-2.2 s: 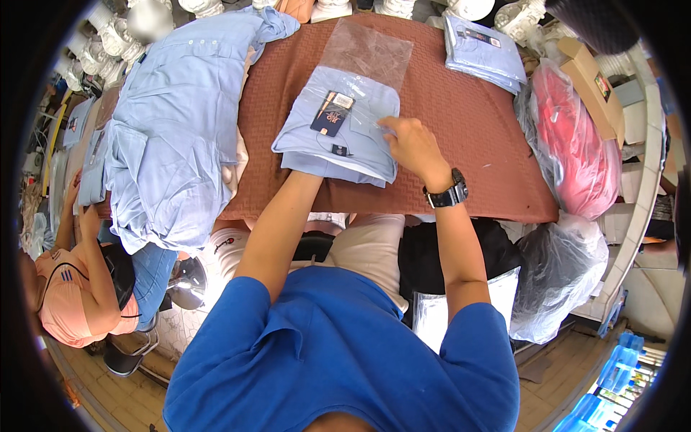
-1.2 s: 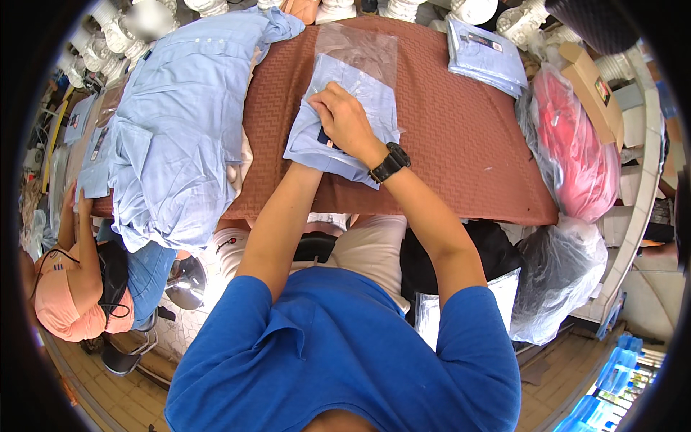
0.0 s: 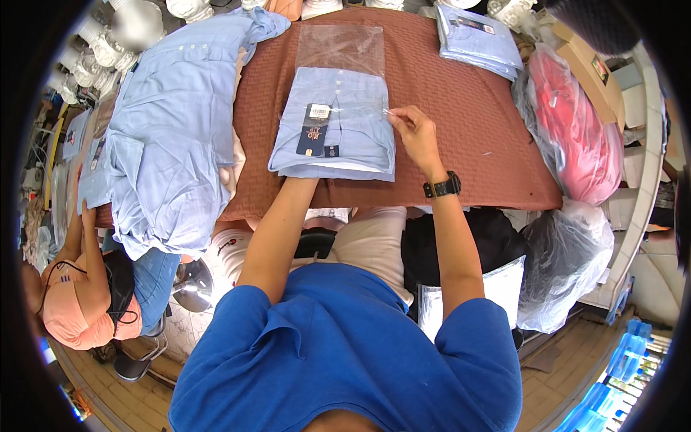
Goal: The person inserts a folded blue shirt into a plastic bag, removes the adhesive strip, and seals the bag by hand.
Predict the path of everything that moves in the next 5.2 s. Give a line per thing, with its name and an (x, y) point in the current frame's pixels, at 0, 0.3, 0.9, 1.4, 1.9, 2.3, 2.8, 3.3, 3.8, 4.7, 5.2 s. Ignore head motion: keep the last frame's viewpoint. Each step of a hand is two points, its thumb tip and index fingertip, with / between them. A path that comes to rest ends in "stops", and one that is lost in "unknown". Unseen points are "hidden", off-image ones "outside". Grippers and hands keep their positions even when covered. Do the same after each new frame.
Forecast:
folded light blue shirt with tag: hidden hidden hidden hidden (327, 121) (320, 122) (319, 117) (321, 115) (335, 105) stops
clear plastic bag: (339, 75) (341, 73) (348, 70) (348, 74) (347, 78) (350, 85) (361, 84) (363, 85) (373, 84) stops
right hand: (394, 117)/(391, 113) (394, 116)/(394, 115) (396, 116)/(397, 115) (392, 117)/(374, 128) (354, 150)/(352, 138) (333, 163)/(344, 151) (332, 138)/(332, 127) (328, 134)/(326, 130) (330, 125)/(335, 110) (333, 107)/(330, 97) (332, 104)/(330, 97)

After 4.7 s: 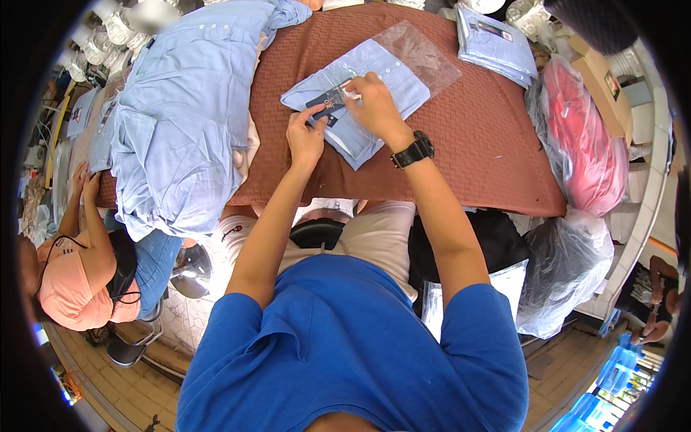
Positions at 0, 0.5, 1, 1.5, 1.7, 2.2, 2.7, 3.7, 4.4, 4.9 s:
folded light blue shirt with tag: (355, 100) (354, 101) (356, 100) (357, 100) (356, 101) (365, 94) (370, 85) (392, 68) (391, 75) (385, 75)
clear plastic bag: (395, 77) (394, 76) (394, 76) (396, 76) (396, 75) (397, 77) (390, 79) (392, 69) (381, 90) (376, 91)
left hand: (327, 120)/(323, 107) (327, 120)/(323, 107) (327, 120)/(324, 107) (327, 120)/(323, 109) (326, 119)/(322, 109) (341, 130)/(322, 97) (354, 116)/(330, 90) (378, 99)/(362, 70) (348, 150)/(348, 121) (305, 87)/(301, 82)
right hand: (353, 98)/(351, 88) (352, 95)/(350, 88) (352, 94)/(353, 93) (357, 92)/(356, 93) (364, 78)/(365, 76) (336, 105)/(338, 94) (338, 106)/(338, 97) (342, 102)/(340, 96) (378, 132)/(381, 127) (392, 124)/(395, 129)

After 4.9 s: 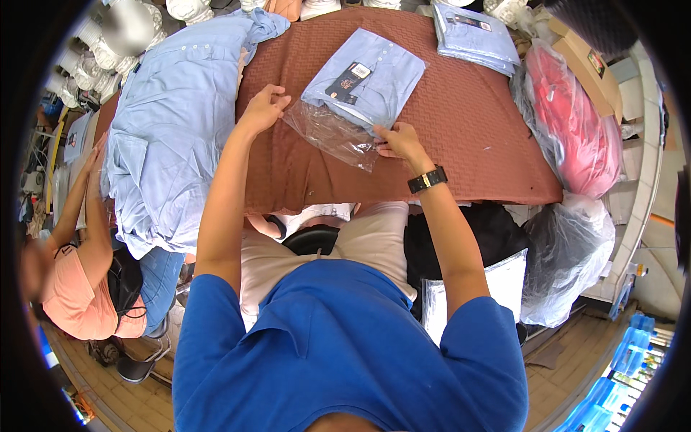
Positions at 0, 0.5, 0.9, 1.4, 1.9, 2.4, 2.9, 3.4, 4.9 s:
folded light blue shirt with tag: (365, 80) (378, 91) (378, 91) (380, 103) stops
clear plastic bag: (357, 96) (377, 111) (381, 111) (381, 119) stops
left hand: (289, 99)/(285, 94) (325, 180)/(326, 156) (347, 164)/(347, 159) (367, 171)/(362, 168) (332, 127)/(323, 112) (351, 131)/(337, 113) (350, 127)/(332, 108) (348, 125)/(345, 120) (347, 127)/(339, 120)
right hand: (377, 127)/(380, 131) (420, 147)/(442, 130) (347, 220)/(347, 189) (380, 160)/(397, 135) (381, 134)/(399, 119) (388, 125)/(403, 113) (378, 134)/(397, 117) (371, 139)/(393, 122) (371, 128)/(386, 128)

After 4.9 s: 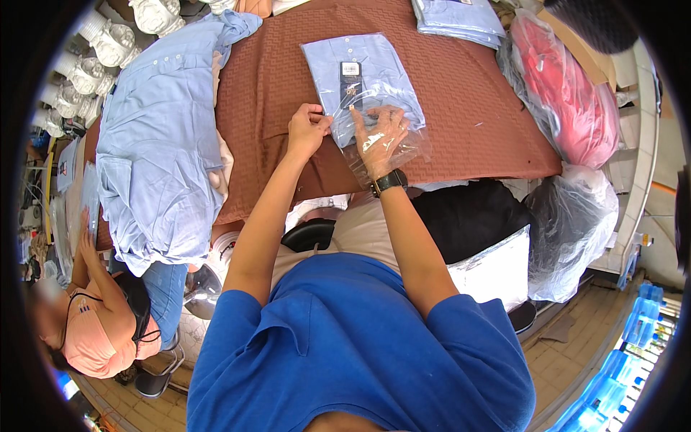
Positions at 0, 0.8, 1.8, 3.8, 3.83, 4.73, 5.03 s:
folded light blue shirt with tag: (362, 87) (363, 87) (363, 90) (311, 89) stops
clear plastic bag: (366, 106) (367, 107) (368, 110) (315, 114) stops
left hand: (331, 117)/(322, 110) (332, 117)/(323, 110) (337, 137)/(319, 123) (289, 170)/(284, 160) (278, 152)/(270, 141) (289, 150)/(288, 143) (321, 138)/(304, 111)
right hand: (356, 115)/(371, 113) (355, 121)/(359, 104) (369, 213)/(367, 192) (344, 141)/(343, 127) (351, 136)/(351, 122) (320, 132)/(317, 125) (313, 127)/(315, 124)

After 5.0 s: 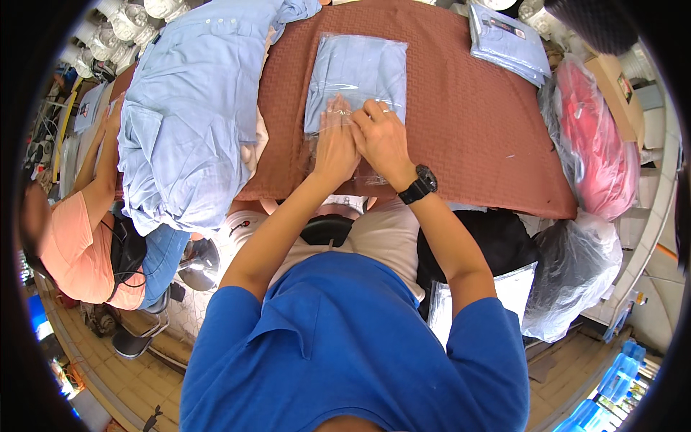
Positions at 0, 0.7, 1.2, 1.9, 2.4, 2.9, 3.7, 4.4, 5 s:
folded light blue shirt with tag: (357, 84) (355, 88) (362, 92) (354, 93) (351, 104) (356, 104) (358, 104) (352, 97) (357, 98)
clear plastic bag: (354, 109) (350, 109) (357, 112) (349, 115) (349, 127) (356, 127) (357, 126) (345, 118) (347, 117)
left hand: (359, 136)/(348, 106) (358, 87)/(342, 73) (374, 87)/(354, 65) (368, 92)/(347, 66) (372, 150)/(378, 117) (373, 147)/(386, 125) (385, 148)/(396, 130) (351, 97)/(338, 73) (371, 89)/(349, 67)
right hand: (356, 124)/(358, 122) (343, 140)/(340, 135) (342, 139)/(346, 133) (374, 150)/(378, 131) (387, 159)/(391, 147) (402, 163)/(405, 153) (396, 159)/(397, 149) (345, 143)/(341, 130) (343, 147)/(342, 141)

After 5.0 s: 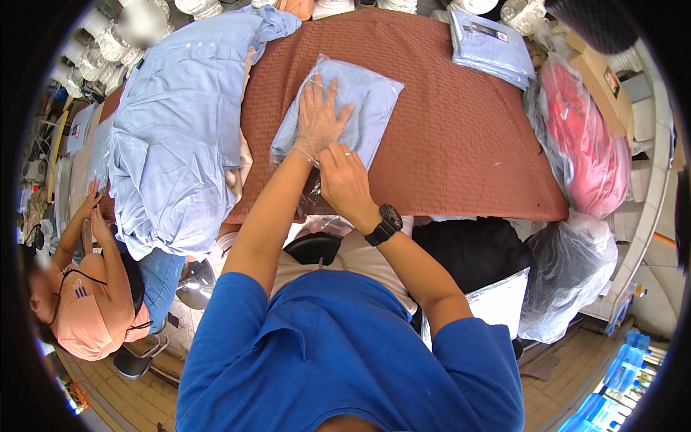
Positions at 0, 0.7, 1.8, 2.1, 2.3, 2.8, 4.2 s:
folded light blue shirt with tag: (339, 116) (337, 116) (326, 147) (332, 130) (333, 128) (335, 121) (336, 123)
clear plastic bag: (329, 136) (329, 137) (324, 170) (330, 151) (332, 151) (334, 144) (337, 144)
left hand: (353, 106)/(330, 84) (353, 107)/(334, 78) (337, 204)/(340, 171) (339, 174)/(351, 139) (339, 181)/(357, 150) (341, 201)/(348, 171) (333, 96)/(335, 73)
right hand: (326, 167)/(324, 162) (333, 168)/(327, 145) (344, 185)/(334, 163) (362, 178)/(349, 155) (370, 184)/(362, 156) (385, 193)/(379, 180) (347, 93)/(348, 72)

